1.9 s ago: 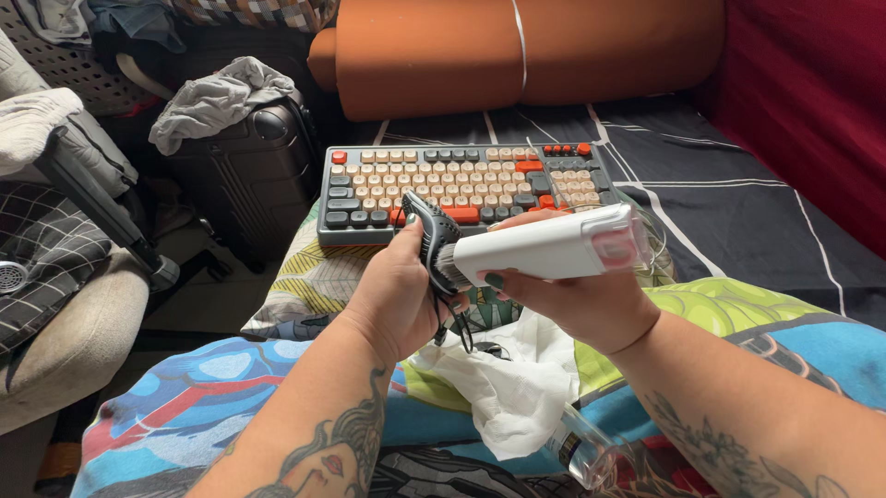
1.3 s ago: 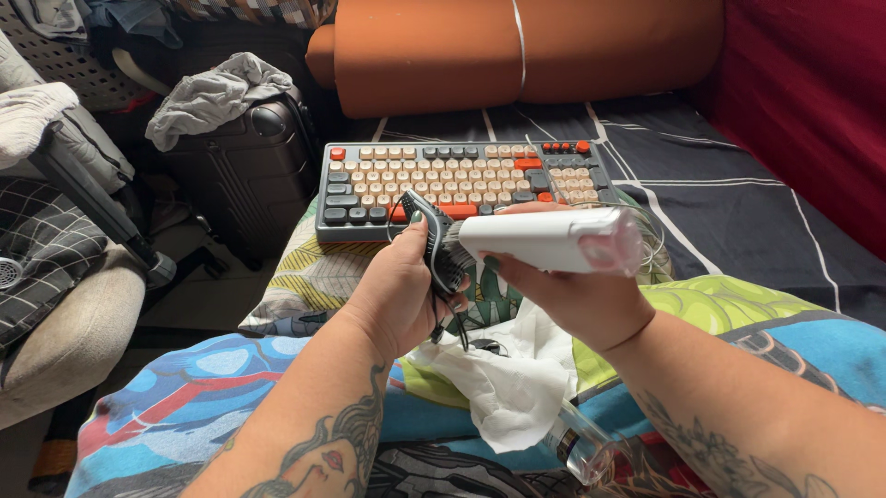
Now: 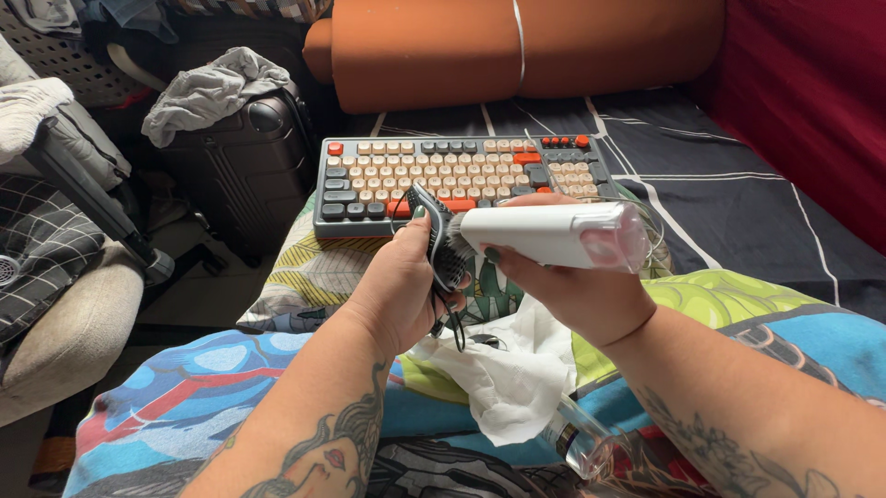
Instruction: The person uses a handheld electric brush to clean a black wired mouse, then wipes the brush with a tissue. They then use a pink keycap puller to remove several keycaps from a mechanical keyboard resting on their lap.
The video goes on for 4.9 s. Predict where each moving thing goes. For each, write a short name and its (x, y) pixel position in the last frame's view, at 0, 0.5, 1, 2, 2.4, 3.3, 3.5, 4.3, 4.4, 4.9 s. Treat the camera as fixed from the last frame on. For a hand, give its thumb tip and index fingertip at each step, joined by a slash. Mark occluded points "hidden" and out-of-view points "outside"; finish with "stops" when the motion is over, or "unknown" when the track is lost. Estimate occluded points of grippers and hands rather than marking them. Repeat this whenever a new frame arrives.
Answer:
white cleaning brush with clear pink cap: (547, 237) (537, 253) (553, 235) (575, 218) (584, 206) (592, 201) (591, 193) (586, 208) (592, 195) (593, 198)
right hand: (499, 262)/(503, 217) (491, 285)/(491, 235) (504, 273)/(508, 222) (532, 258)/(530, 203) (543, 240)/(544, 195) (549, 234)/(544, 196) (541, 217)/(540, 195) (537, 237)/(537, 188) (543, 215)/(544, 179) (542, 221)/(539, 180)

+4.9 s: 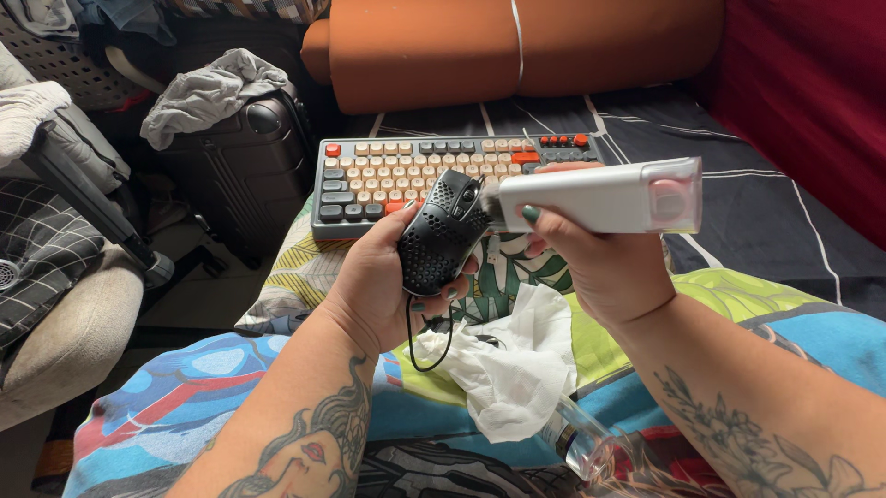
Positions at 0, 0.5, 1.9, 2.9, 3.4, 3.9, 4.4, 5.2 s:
black wired mouse: (442, 234) (439, 231) (438, 227) (458, 210) (449, 214) (452, 214) (448, 215) (443, 207)
white cleaning brush with clear pink cap: (592, 198) (587, 206) (567, 230) (601, 187) (601, 199) (609, 214) (602, 206) (586, 215)
left hand: (418, 203)/(471, 227) (415, 200)/(464, 225) (412, 205)/(451, 223) (473, 254)/(453, 177) (468, 257)/(446, 179) (464, 260)/(445, 176) (462, 257)/(443, 175) (459, 249)/(436, 172)
right hand: (541, 221)/(539, 180) (536, 230)/(532, 190) (519, 269)/(514, 216) (549, 210)/(594, 157) (545, 222)/(568, 173) (545, 221)/(561, 179) (543, 231)/(550, 188) (530, 239)/(532, 201)

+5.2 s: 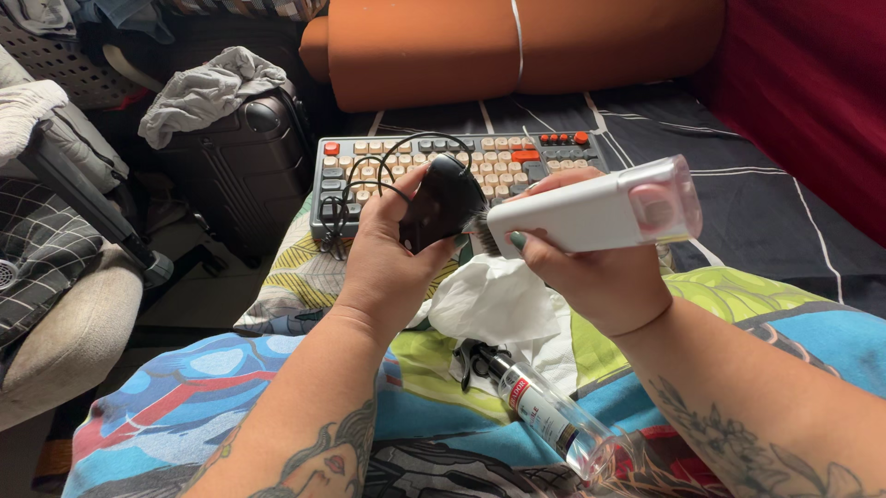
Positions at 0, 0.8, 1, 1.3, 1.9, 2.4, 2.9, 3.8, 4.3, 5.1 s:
black wired mouse: (443, 205) (462, 217) (466, 221) (458, 229) (456, 235) (461, 231) (464, 229) (441, 228) (442, 237) (444, 241)
white cleaning brush with clear pink cap: (587, 213) (610, 185) (607, 178) (602, 175) (607, 165) (606, 163) (611, 160) (581, 196) (558, 228) (568, 215)
left hand: (459, 248)/(435, 169) (467, 263)/(455, 182) (477, 264)/(463, 186) (480, 269)/(471, 189) (477, 264)/(478, 202) (477, 265)/(476, 214) (463, 223)/(476, 208) (433, 189)/(464, 218) (416, 196)/(468, 217) (419, 198)/(472, 223)
right hand: (531, 237)/(533, 198) (550, 203)/(570, 161) (550, 199)/(566, 165) (550, 202)/(562, 165) (556, 204)/(583, 154) (553, 199)/(589, 141) (557, 189)/(590, 141) (527, 225)/(535, 183) (509, 247)/(522, 198) (516, 237)/(531, 186)

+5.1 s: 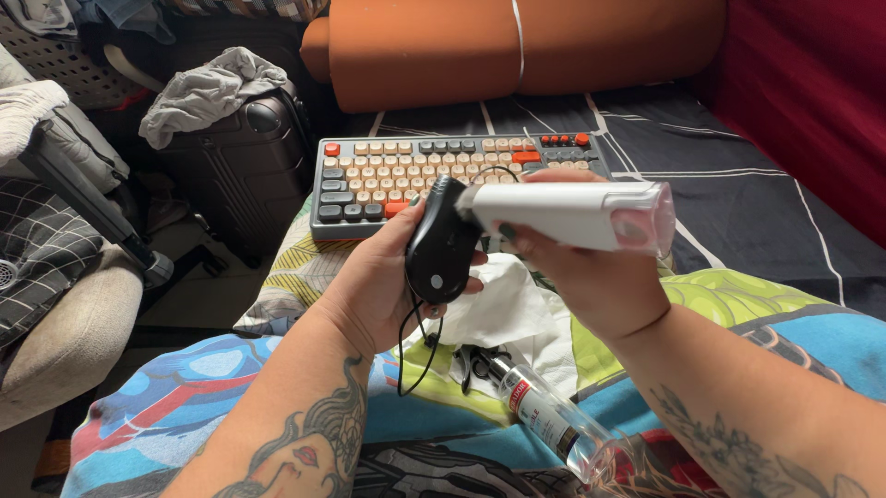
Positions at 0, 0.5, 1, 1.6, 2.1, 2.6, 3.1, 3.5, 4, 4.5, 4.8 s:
white cleaning brush with clear pink cap: (565, 216) (576, 203) (551, 226) (555, 225) (554, 226) (551, 227) (557, 217) (543, 230) (541, 227) (550, 219) (534, 243)
left hand: (416, 199)/(469, 224) (412, 197)/(471, 221) (416, 200)/(461, 223) (427, 194)/(458, 223) (420, 203)/(451, 230) (424, 197)/(452, 207) (422, 201)/(456, 204) (415, 207)/(443, 202) (426, 210)/(453, 202) stops
right hand: (512, 238)/(528, 187) (527, 224)/(536, 173) (500, 251)/(507, 204) (509, 244)/(516, 196) (507, 251)/(514, 201) (504, 252)/(511, 204) (510, 245)/(516, 191) (495, 263)/(502, 212) (498, 263)/(499, 212) (505, 251)/(509, 197) (494, 287)/(486, 236)

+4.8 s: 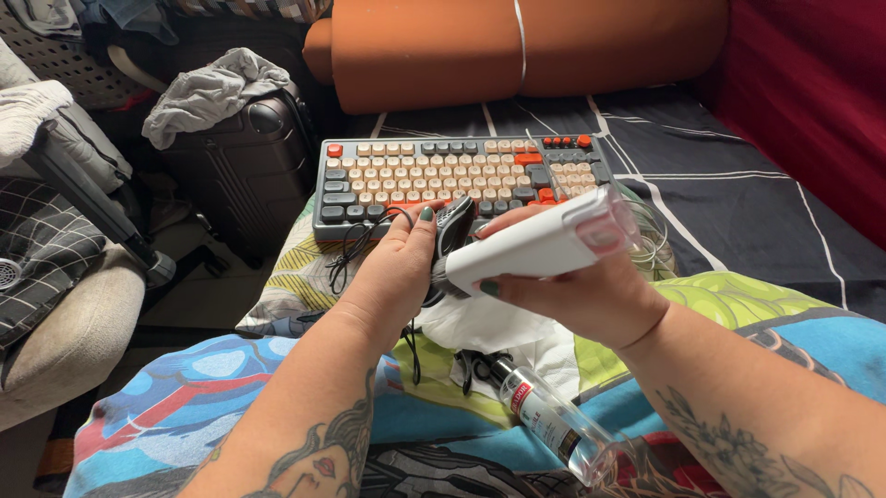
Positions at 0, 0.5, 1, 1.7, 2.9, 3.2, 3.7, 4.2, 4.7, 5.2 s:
white cleaning brush with clear pink cap: (536, 245) (535, 244) (534, 242) (567, 207) (542, 232) (572, 206) (576, 199) (573, 197) (557, 212) (553, 215)
left hand: (428, 216)/(452, 208) (429, 219)/(451, 210) (428, 216)/(452, 206) (431, 219)/(453, 208) (431, 194)/(464, 221) (434, 205)/(471, 226) (431, 211)/(457, 233) (414, 208)/(444, 216) (417, 212)/(450, 230) (428, 213)/(458, 230)
right hand: (496, 289)/(488, 238) (498, 291)/(488, 240) (499, 287)/(488, 236) (519, 237)/(522, 187) (501, 275)/(497, 220) (526, 232)/(525, 190) (530, 223)/(533, 187) (534, 221)/(531, 185) (522, 247)/(521, 189) (513, 255)/(509, 198)

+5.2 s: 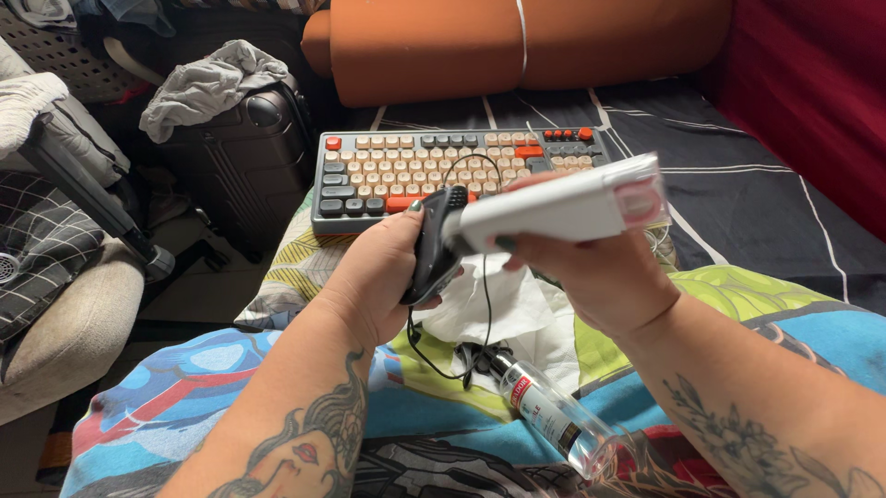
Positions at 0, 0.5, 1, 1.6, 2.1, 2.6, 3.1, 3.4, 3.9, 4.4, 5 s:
black wired mouse: (435, 248) (437, 251) (440, 254) (444, 252) (434, 257) (434, 253) (440, 260) stops
white cleaning brush with clear pink cap: (556, 208) (554, 212) (563, 211) (581, 190) (572, 196) (564, 202) (577, 191) (568, 205) (569, 211) (577, 196) (566, 213)
left hand: (429, 206)/(459, 223) (427, 210)/(454, 227) (427, 217)/(456, 231) (437, 210)/(463, 231) (437, 209)/(458, 235) (420, 198)/(467, 215) (435, 206)/(483, 224) (438, 205)/(476, 229) (442, 207)/(480, 236) (440, 212)/(481, 230) (441, 212)/(477, 235)
right hand: (515, 248)/(512, 190) (513, 249)/(510, 196) (522, 247)/(520, 190) (537, 217)/(537, 171) (529, 228)/(526, 173) (526, 239)/(526, 183) (531, 226)/(528, 179) (524, 253)/(520, 194) (522, 259)/(518, 200) (534, 237)/(537, 178) (516, 260)/(517, 201)

